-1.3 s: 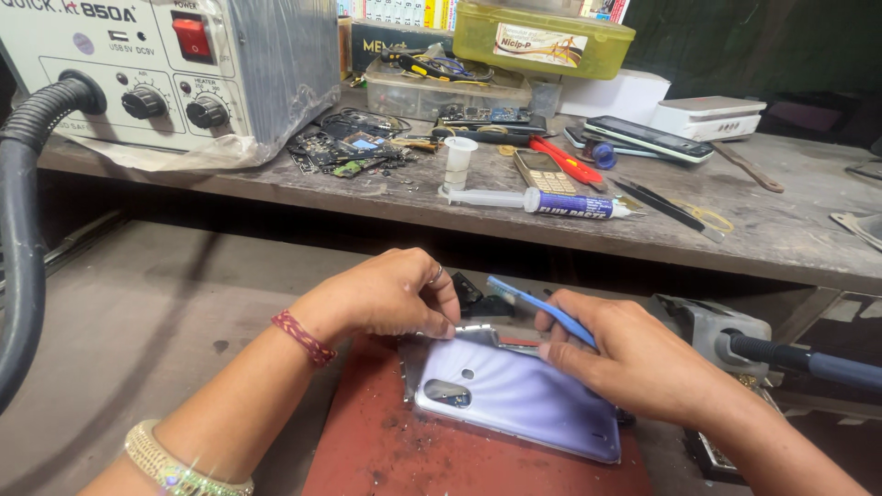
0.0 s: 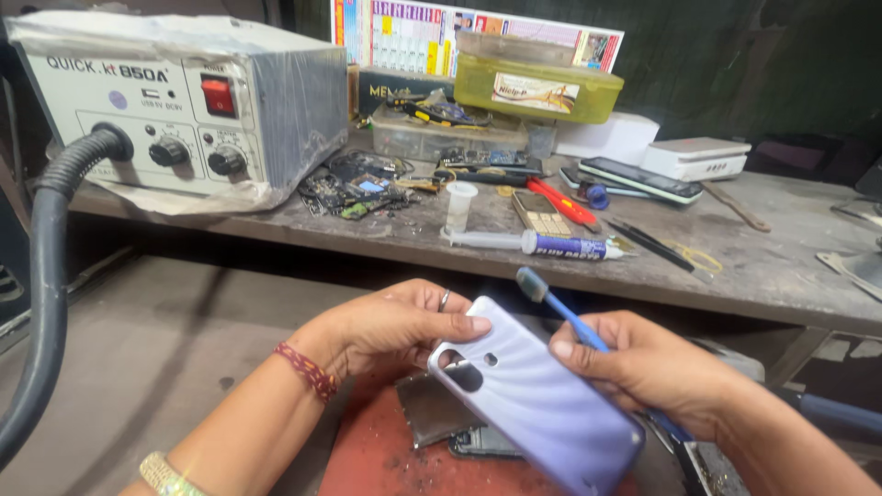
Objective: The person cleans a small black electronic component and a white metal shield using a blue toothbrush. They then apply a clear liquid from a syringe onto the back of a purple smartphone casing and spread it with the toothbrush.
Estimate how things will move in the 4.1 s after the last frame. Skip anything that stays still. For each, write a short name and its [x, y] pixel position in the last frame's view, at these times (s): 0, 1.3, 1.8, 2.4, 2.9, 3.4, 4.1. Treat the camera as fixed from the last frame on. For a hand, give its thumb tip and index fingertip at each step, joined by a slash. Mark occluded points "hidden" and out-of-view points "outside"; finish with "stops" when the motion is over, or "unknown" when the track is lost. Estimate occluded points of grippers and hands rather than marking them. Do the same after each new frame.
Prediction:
purple smartphone back cover: [537, 397] [463, 415] [457, 427] [454, 421] [451, 429] [450, 436] [448, 456]
blue toothbrush: [595, 344] [555, 361] [535, 337] [529, 356] [522, 371] [524, 360] [543, 352]
left hand: [489, 325]/[489, 336] [476, 305]/[474, 339] [469, 290]/[480, 344] [461, 286]/[475, 351] [466, 293]/[479, 361] stops
right hand: [550, 343]/[567, 369] [541, 371]/[531, 371] [516, 344]/[511, 337] [514, 354]/[510, 345] [511, 382]/[501, 371] [514, 372]/[511, 365] [532, 359]/[534, 353]

